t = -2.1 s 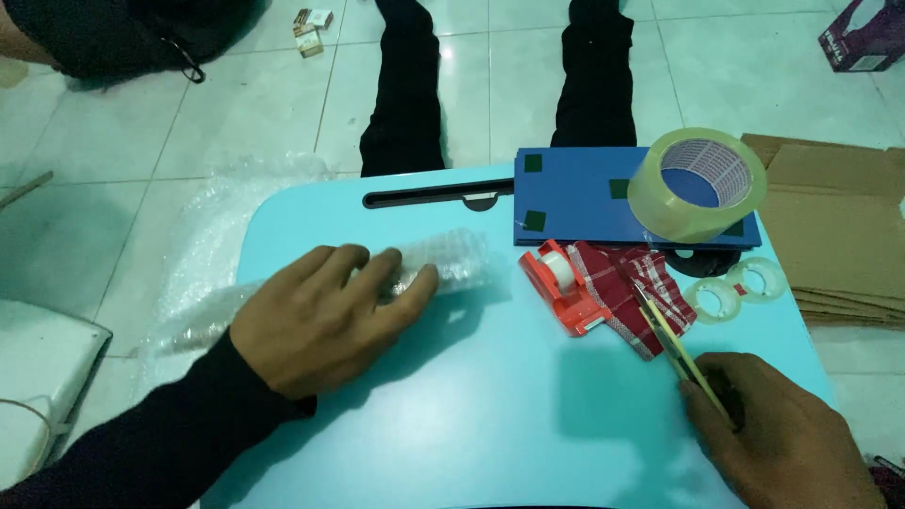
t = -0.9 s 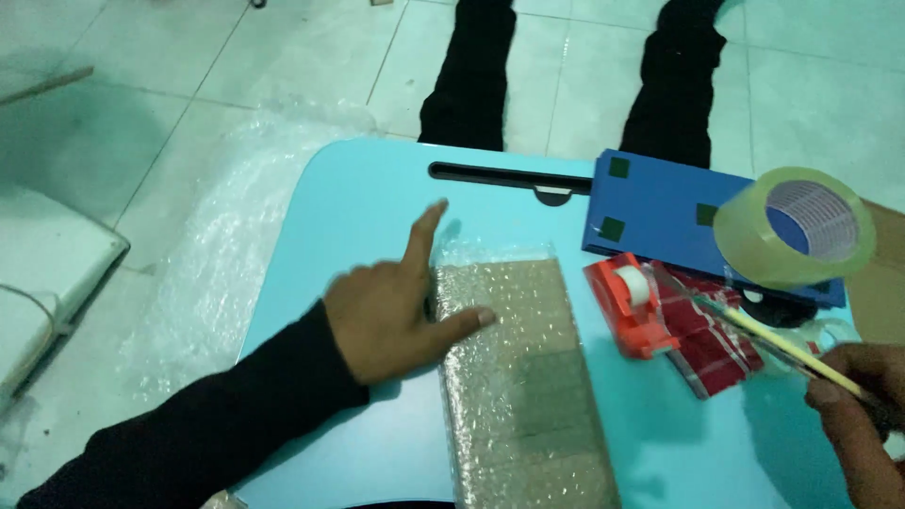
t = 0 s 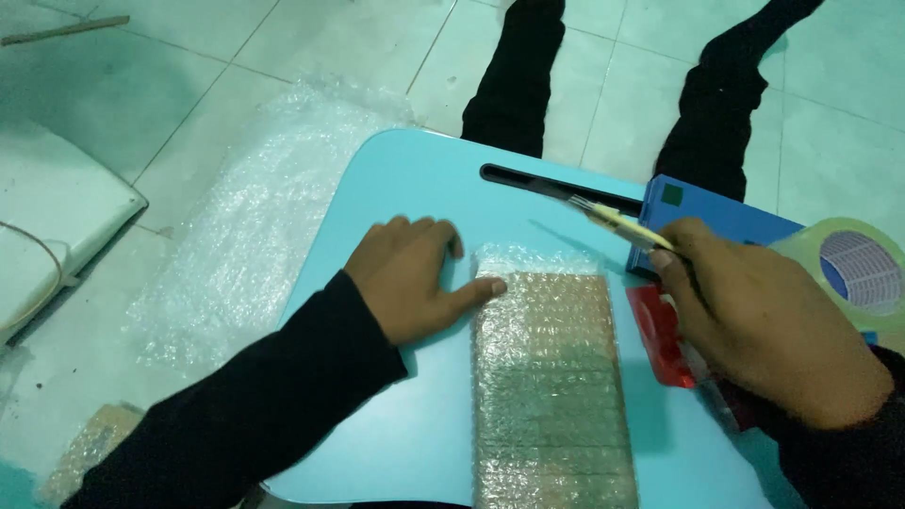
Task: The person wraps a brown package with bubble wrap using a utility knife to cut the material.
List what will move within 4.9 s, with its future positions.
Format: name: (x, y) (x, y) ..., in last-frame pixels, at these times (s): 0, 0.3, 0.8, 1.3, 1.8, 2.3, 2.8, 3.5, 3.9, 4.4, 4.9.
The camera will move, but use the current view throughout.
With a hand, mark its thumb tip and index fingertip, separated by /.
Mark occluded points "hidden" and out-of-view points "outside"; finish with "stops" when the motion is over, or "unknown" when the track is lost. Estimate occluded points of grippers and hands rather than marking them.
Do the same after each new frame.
bubble-wrapped brown package: (549, 393) (561, 395) (608, 314) (740, 247) (760, 247) (771, 257) (769, 251) (773, 255) stops
yellow utility knife: (633, 232) (628, 256) (859, 235) outside (832, 326) (836, 355) (815, 362) (795, 358) (792, 359) stops
left hand: (499, 289)/(451, 267) (506, 311)/(470, 296) (546, 285)/(507, 208) (576, 306)/(726, 237) (649, 250)/(793, 156) (684, 233)/(803, 136) (677, 236)/(855, 128) (682, 251)/(871, 137) (682, 244)/(870, 143) (678, 240)/(868, 140) (678, 244)/(889, 139)
right hand: (658, 271)/(669, 261) (636, 309)/(647, 301) (804, 301)/(774, 276) (861, 344)/(818, 314) (855, 373)/(765, 355) (899, 453)/(780, 323) (846, 436)/(780, 342) (819, 441)/(752, 371) (818, 442)/(749, 371) (804, 448)/(737, 380) (807, 453)/(744, 389)

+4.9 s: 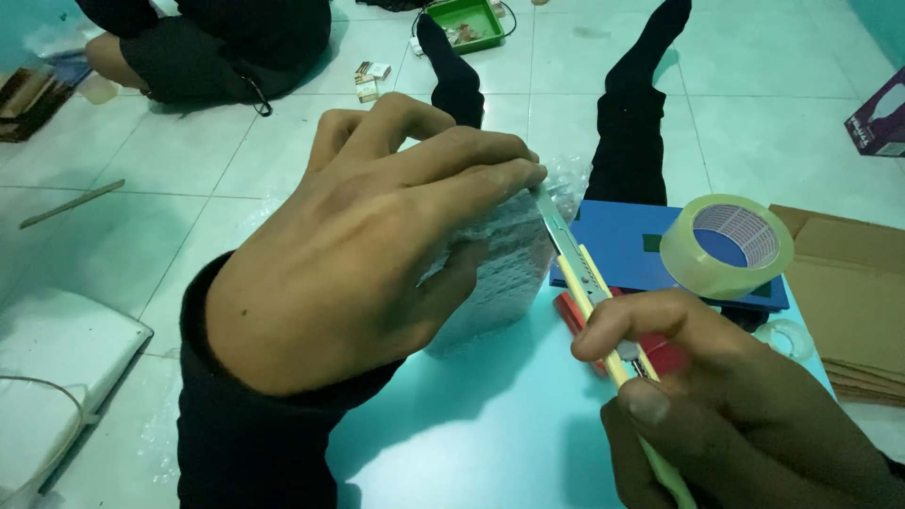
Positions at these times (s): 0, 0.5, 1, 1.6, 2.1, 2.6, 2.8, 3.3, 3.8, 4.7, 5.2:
yellow utility knife: (608, 332) (609, 330) (610, 326) (642, 327) (639, 328) (629, 323) (626, 321) (620, 322) (606, 324) (599, 324) (598, 327)
left hand: (455, 266)/(531, 170) (463, 267)/(536, 172) (470, 267)/(535, 176) (454, 273)/(523, 186) (454, 258)/(506, 194) (454, 265)/(521, 171) (450, 264)/(518, 183) (457, 268)/(519, 179) (460, 266)/(521, 177) (464, 270)/(524, 183) (463, 274)/(528, 183)
right hand: (622, 400)/(587, 362) (622, 382)/(585, 356) (623, 387)/(590, 371) (670, 415)/(638, 370) (678, 419)/(639, 372) (658, 401)/(623, 373) (655, 396)/(622, 368) (648, 399)/(613, 373) (627, 391)/(598, 371) (618, 394)/(588, 381) (615, 408)/(582, 389)

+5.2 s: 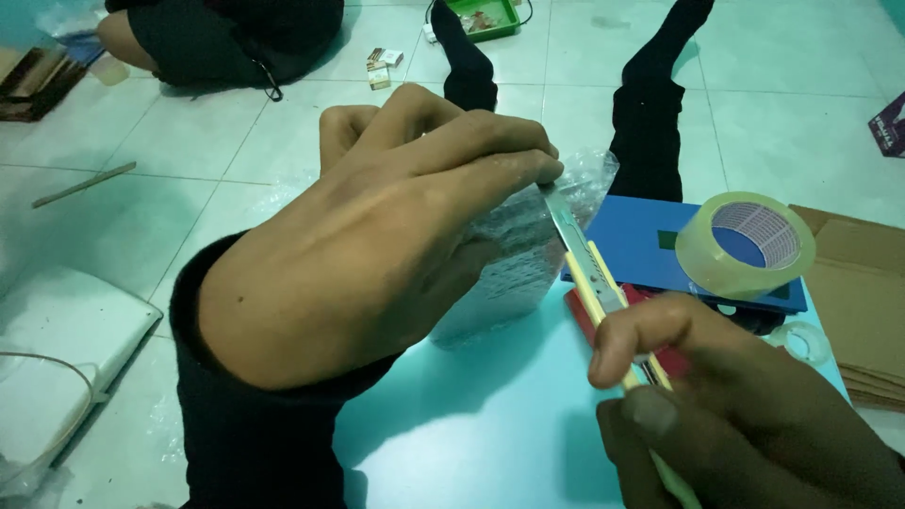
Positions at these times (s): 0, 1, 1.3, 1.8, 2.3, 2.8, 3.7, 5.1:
bubble-wrapped brown package: (519, 257) (511, 259) (507, 260) (502, 262) (490, 269) (478, 273) (461, 268) (463, 263)
yellow utility knife: (617, 325) (590, 316) (578, 309) (562, 301) (550, 310) (538, 304) (542, 310) (553, 309)
left hand: (479, 267)/(551, 172) (474, 262)/(544, 176) (481, 255)/(546, 174) (483, 255)/(546, 170) (472, 239)/(545, 167) (479, 249)/(538, 146) (438, 253)/(458, 209) (430, 251)/(465, 184)
right hand: (634, 410)/(598, 388) (602, 389)/(575, 378) (591, 371)/(560, 370) (581, 364)/(543, 362) (565, 374)/(530, 380) (552, 351)/(517, 362) (558, 368)/(529, 367) (574, 362)/(540, 369)

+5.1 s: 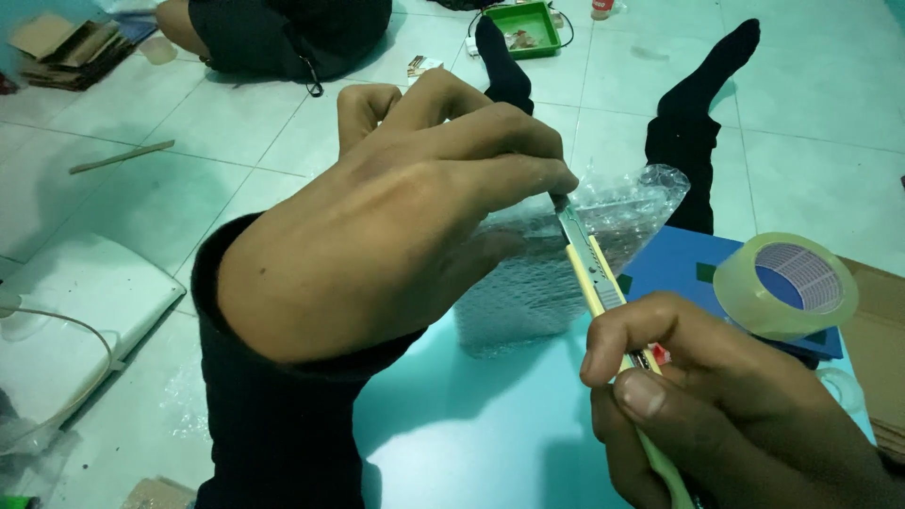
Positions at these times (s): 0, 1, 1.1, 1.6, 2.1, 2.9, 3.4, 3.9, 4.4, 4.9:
bubble-wrapped brown package: (542, 269) (541, 266) (539, 265) (540, 269) (533, 269) (530, 274) (524, 278) (553, 252) stops
yellow utility knife: (615, 325) (614, 325) (613, 325) (612, 313) (610, 326) (603, 329) (591, 323) (574, 325) (573, 318) (563, 318)
left hand: (507, 254)/(556, 192) (513, 249)/(545, 202) (506, 248)/(547, 192) (500, 254)/(559, 183) (506, 247)/(560, 181) (495, 232)/(569, 173) (515, 224)/(576, 175) (513, 217)/(581, 166) (523, 224)/(589, 165) (523, 207)/(586, 153)
right hand: (636, 380)/(595, 383) (632, 373)/(591, 378) (634, 374)/(591, 376) (637, 360)/(585, 374) (632, 388)/(591, 395) (615, 392)/(584, 402) (612, 383)/(575, 402) (600, 366)/(562, 396) (598, 358)/(563, 391) (592, 364)/(555, 397)

